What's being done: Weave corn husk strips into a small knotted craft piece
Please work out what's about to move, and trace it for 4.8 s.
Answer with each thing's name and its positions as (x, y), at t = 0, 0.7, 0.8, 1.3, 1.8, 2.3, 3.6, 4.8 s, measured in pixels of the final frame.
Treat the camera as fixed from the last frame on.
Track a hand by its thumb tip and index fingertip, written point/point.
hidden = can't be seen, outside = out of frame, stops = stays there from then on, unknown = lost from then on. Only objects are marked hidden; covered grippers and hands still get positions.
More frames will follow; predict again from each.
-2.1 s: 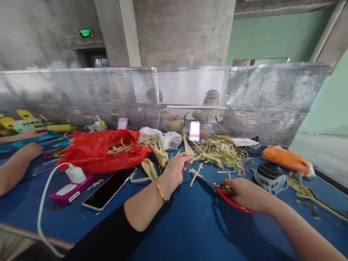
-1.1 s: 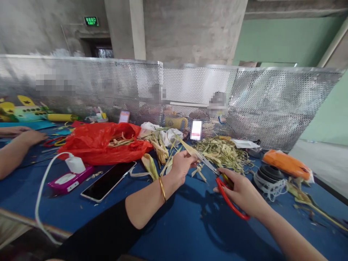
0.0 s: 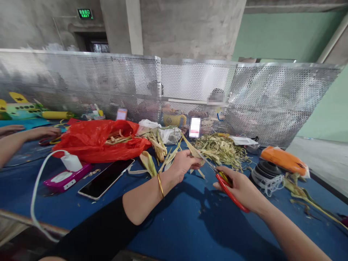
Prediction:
pale corn husk strip: (194, 151) (195, 153) (195, 153) (196, 156) (199, 158) (193, 157) (203, 165) (198, 160)
left hand: (203, 160)/(202, 157) (206, 164)/(205, 162) (206, 163)/(205, 161) (199, 155)/(197, 156) (201, 158)/(201, 157) (196, 151)/(196, 154) (204, 158)/(203, 161) (196, 158)/(198, 164)
right hand: (215, 184)/(213, 171) (215, 181)/(213, 173) (214, 180)/(212, 174) (214, 181)/(214, 171) (213, 179)/(211, 174) (211, 179)/(210, 174) (209, 179)/(209, 176) (215, 178)/(217, 181)

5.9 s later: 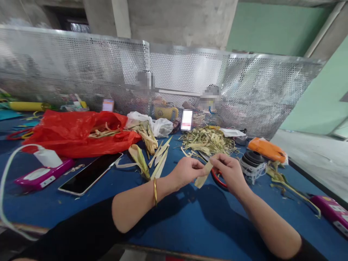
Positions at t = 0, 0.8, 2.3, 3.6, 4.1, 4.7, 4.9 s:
scissors with red and yellow handles: (217, 178) (217, 178) (224, 159) (216, 164) (215, 179) stops
pale corn husk strip: (204, 174) (198, 154) (190, 149) (189, 151) (199, 168) (199, 156) (197, 156)
left hand: (209, 173)/(206, 175) (204, 161)/(199, 164) (194, 153)/(192, 156) (194, 152)/(193, 156) (203, 171)/(198, 163) (208, 159)/(202, 164) (207, 161)/(201, 165)
right hand: (209, 158)/(213, 167) (198, 167)/(204, 172) (217, 164)/(214, 157) (213, 163)/(217, 159) (206, 164)/(206, 162) (207, 162)/(211, 163) (206, 164)/(207, 166)

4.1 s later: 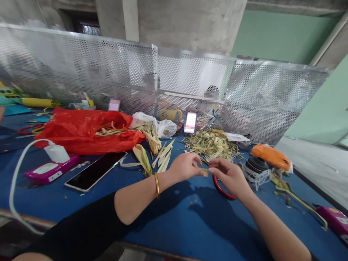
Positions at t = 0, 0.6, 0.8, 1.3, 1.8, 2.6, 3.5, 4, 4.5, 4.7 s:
pale corn husk strip: (203, 171) (203, 159) (201, 159) (206, 161) (207, 159) (206, 159) (206, 162) (207, 160) (210, 160) (210, 160)
left hand: (206, 174)/(201, 167) (212, 163)/(206, 167) (211, 165)/(204, 168) (211, 165)/(207, 170) (212, 165)/(210, 171) (210, 164)/(208, 170) (208, 169)/(205, 170) (210, 168)/(208, 172) (209, 167)/(211, 172) (208, 167)/(211, 173)
right hand: (209, 168)/(209, 166) (211, 166)/(215, 167) (210, 167)/(211, 169) (210, 167)/(208, 171) (210, 167)/(210, 170) (211, 166)/(211, 167) (212, 169)/(206, 170) (211, 167)/(211, 173) stops

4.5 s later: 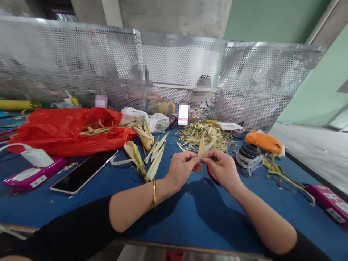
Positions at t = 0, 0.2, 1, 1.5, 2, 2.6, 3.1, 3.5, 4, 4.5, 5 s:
left hand: (201, 157)/(204, 162) (201, 157)/(204, 163) (200, 154)/(198, 162) (201, 156)/(199, 159) (202, 157)/(201, 161) (201, 158)/(199, 157) stops

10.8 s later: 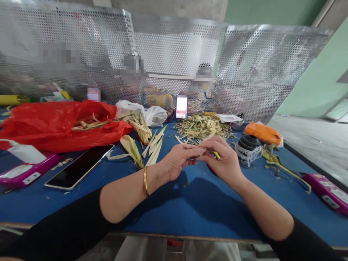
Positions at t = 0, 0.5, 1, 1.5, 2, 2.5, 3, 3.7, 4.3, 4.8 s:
pale corn husk strip: (204, 152) (202, 148) (200, 147) (199, 147) (199, 147) (194, 150) (197, 155) (198, 156) (200, 155) (223, 164)
left hand: (206, 152)/(204, 152) (206, 150)/(202, 151) (203, 148)/(199, 151) (201, 146)/(199, 149) (202, 147)/(200, 148) (201, 150)/(199, 155) (203, 155)/(201, 161) (206, 158)/(202, 164) (207, 156)/(203, 162) (227, 164)/(226, 167)
right hand: (197, 155)/(198, 148) (198, 153)/(198, 146) (199, 151)/(203, 151) (199, 151)/(199, 152) (199, 149)/(200, 152) (218, 165)/(221, 164) (243, 137)/(256, 137) (237, 146)/(237, 145) (232, 152)/(228, 156) (227, 173)/(223, 176)

